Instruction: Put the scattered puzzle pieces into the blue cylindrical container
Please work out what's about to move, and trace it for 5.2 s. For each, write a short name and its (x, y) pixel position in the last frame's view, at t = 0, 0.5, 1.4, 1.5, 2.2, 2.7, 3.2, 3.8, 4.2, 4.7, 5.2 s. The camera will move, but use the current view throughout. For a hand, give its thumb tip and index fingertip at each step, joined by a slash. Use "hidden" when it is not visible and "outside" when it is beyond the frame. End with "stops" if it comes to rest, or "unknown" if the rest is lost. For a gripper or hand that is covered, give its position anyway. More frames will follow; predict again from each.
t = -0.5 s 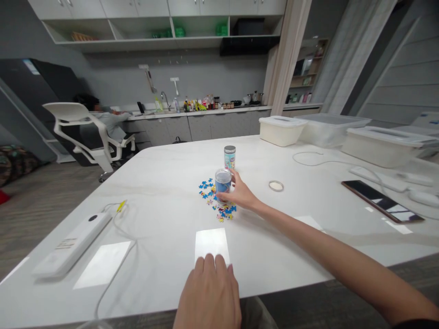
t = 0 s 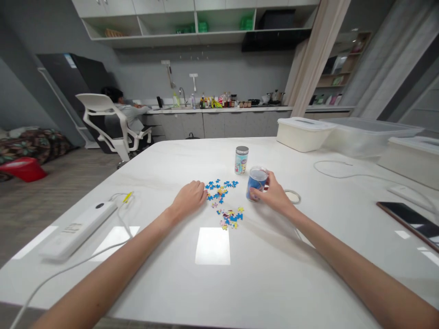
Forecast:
blue cylindrical container: (257, 184) (255, 183) (255, 183) (255, 183) (255, 183) (255, 183) (255, 183) (252, 185) (241, 190) (231, 205) (255, 184)
yellow puzzle piece: (225, 227) (225, 227) (225, 227) (225, 227) (225, 227) (224, 210) (262, 161) hidden hidden hidden hidden
left hand: (206, 191)/(202, 193) (226, 226)/(225, 215) (215, 221)/(217, 219) (214, 218)/(217, 220) (218, 225)/(220, 225) (221, 213)/(218, 208) (212, 208)/(213, 207) (216, 211)/(219, 212) (216, 204)/(217, 209) (219, 211)/(229, 208) (207, 203)/(211, 198)
right hand: (251, 188)/(259, 171) (235, 226)/(229, 214) (234, 216)/(228, 213) (235, 216)/(227, 214) (230, 214)/(226, 216) (227, 206)/(224, 210) (265, 164)/(260, 163) (249, 185)/(262, 164) (240, 200)/(240, 180) (234, 212)/(225, 196) (250, 184)/(262, 165)

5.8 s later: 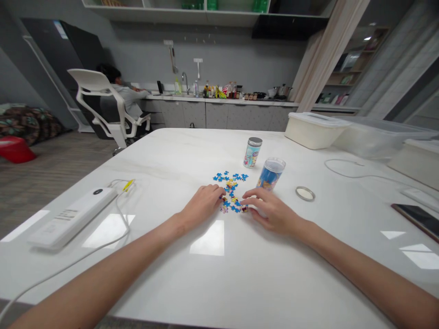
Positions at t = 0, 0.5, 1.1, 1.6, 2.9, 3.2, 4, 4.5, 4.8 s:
blue cylindrical container: (270, 175) (270, 175) (270, 175) (270, 175) (249, 200) (249, 200) (266, 176) stops
pink puzzle piece: (224, 209) (228, 204) (280, 160) hidden hidden hidden hidden hidden hidden
left hand: (220, 199)/(225, 199) (230, 202)/(227, 192) (223, 210)/(222, 209) (221, 209)/(220, 210) (236, 201)/(242, 200) (236, 202)/(243, 193) (224, 206)/(231, 201) (224, 207)/(233, 206) (234, 210)/(234, 205)
right hand: (253, 208)/(241, 206) (245, 213)/(236, 204) (287, 163)/(281, 162) (275, 169)/(282, 149) (253, 203)/(242, 184) (252, 205)/(241, 185) (262, 181)/(278, 157) (245, 213)/(236, 213) (243, 215)/(237, 214)

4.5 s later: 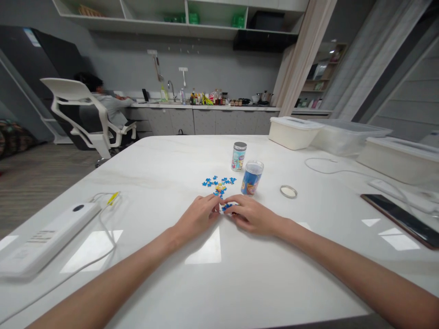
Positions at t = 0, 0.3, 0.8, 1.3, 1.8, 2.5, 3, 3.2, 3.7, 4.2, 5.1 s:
blue puzzle piece: hidden (224, 208) (225, 213) (260, 166) hidden hidden hidden hidden hidden hidden hidden
left hand: (215, 212)/(223, 210) (224, 213)/(224, 208) (230, 216)/(223, 213) (224, 220)/(229, 214) (223, 219)/(231, 219) (219, 212)/(226, 213) (215, 213)/(224, 210) (215, 213)/(224, 209) (220, 214)/(224, 208) (222, 216)/(222, 207) (224, 219)/(227, 221)
right hand: (235, 216)/(227, 216) (233, 217)/(227, 217) (232, 217)/(228, 221) (263, 168)/(261, 170) (265, 167)/(259, 165) (233, 222)/(231, 221) (236, 215)/(231, 215) stops

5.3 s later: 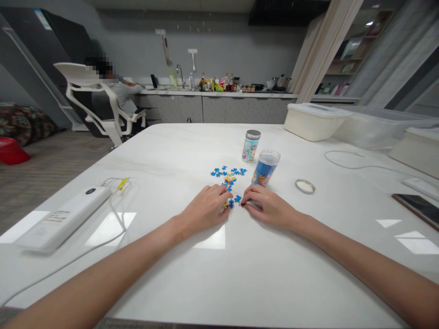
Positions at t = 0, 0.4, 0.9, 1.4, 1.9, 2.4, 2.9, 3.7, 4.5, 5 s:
blue cylindrical container: (265, 169) (265, 169) (265, 169) (265, 169) (265, 169) (265, 169) (261, 172) (246, 188) (245, 189) (265, 168)
multicolored puzzle piece: hidden hidden hidden (236, 202) (239, 205) (271, 151) hidden hidden hidden hidden
blue puzzle piece: hidden hidden hidden hidden hidden (231, 205) (230, 204) (229, 189) (232, 188) hidden
left hand: (227, 206)/(231, 203) (224, 204)/(230, 198) (227, 205)/(236, 204) (235, 207)/(230, 193) (240, 207)/(234, 197) (230, 208)/(238, 208) (227, 208)/(234, 204) (229, 190)/(226, 193) (231, 190)/(234, 188) (226, 206)/(236, 202)
right hand: (248, 205)/(242, 206) (248, 205)/(242, 203) (248, 213)/(239, 213) (246, 205)/(240, 205) (244, 205)/(243, 208) (278, 154)/(271, 151) (254, 181)/(262, 169) (251, 196)/(249, 178) (251, 196)/(247, 179) (259, 174)/(268, 166)

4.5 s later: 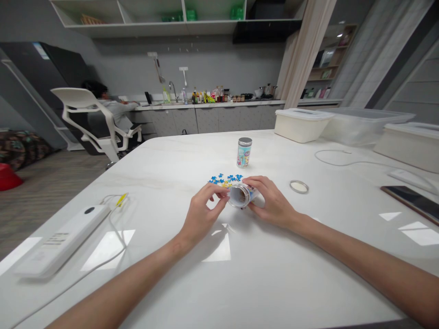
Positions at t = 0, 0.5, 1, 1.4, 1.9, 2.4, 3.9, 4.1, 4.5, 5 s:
blue cylindrical container: (241, 195) (259, 173) (259, 174) (264, 168) (251, 178) (239, 197) (261, 172) stops
blue puzzle piece: hidden (232, 201) (228, 209) (228, 211) (229, 199) (232, 198) hidden hidden hidden hidden
left hand: (227, 197)/(230, 195) (226, 213)/(234, 208) (224, 212)/(232, 213) (223, 213)/(232, 210) (227, 201)/(228, 204) (228, 200)/(232, 203) (226, 198)/(224, 196) (221, 182)/(217, 185) (209, 174)/(210, 178) (215, 187)/(214, 185)
right hand: (248, 201)/(242, 185) (254, 179)/(262, 171) (254, 180)/(262, 169) (256, 177)/(264, 166) (247, 190)/(251, 173) (244, 204)/(238, 187) (243, 207)/(238, 203) (242, 207)/(238, 204) (242, 206)/(234, 203) (224, 202)/(224, 195)

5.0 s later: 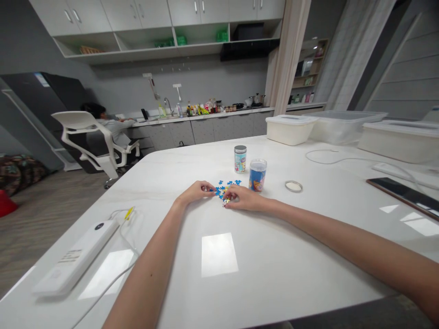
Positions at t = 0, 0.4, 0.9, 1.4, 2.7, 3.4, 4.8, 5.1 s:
blue cylindrical container: (257, 175) (257, 175) (257, 175) (257, 175) (257, 175) (257, 175) (239, 185) (246, 176)
blue puzzle piece: (213, 190) (211, 190) (211, 188) (217, 173) (228, 184) (255, 163) hidden hidden
dark red and white puzzle piece: (224, 205) (224, 205) (224, 205) (224, 205) (224, 205) (223, 208) (232, 180) hidden
left hand: (217, 194)/(216, 192) (211, 194)/(211, 190) (212, 192)/(207, 190) (222, 173)/(217, 176) (232, 191)/(229, 190) (223, 214)/(224, 207) (234, 180)/(230, 180) (220, 180)/(219, 181)
right hand: (227, 207)/(225, 201) (227, 204)/(223, 201) (228, 204)/(226, 203) (220, 199)/(217, 183) (228, 185)/(232, 186) (258, 160)/(257, 163) (237, 192)/(235, 178) (239, 182)/(245, 172)

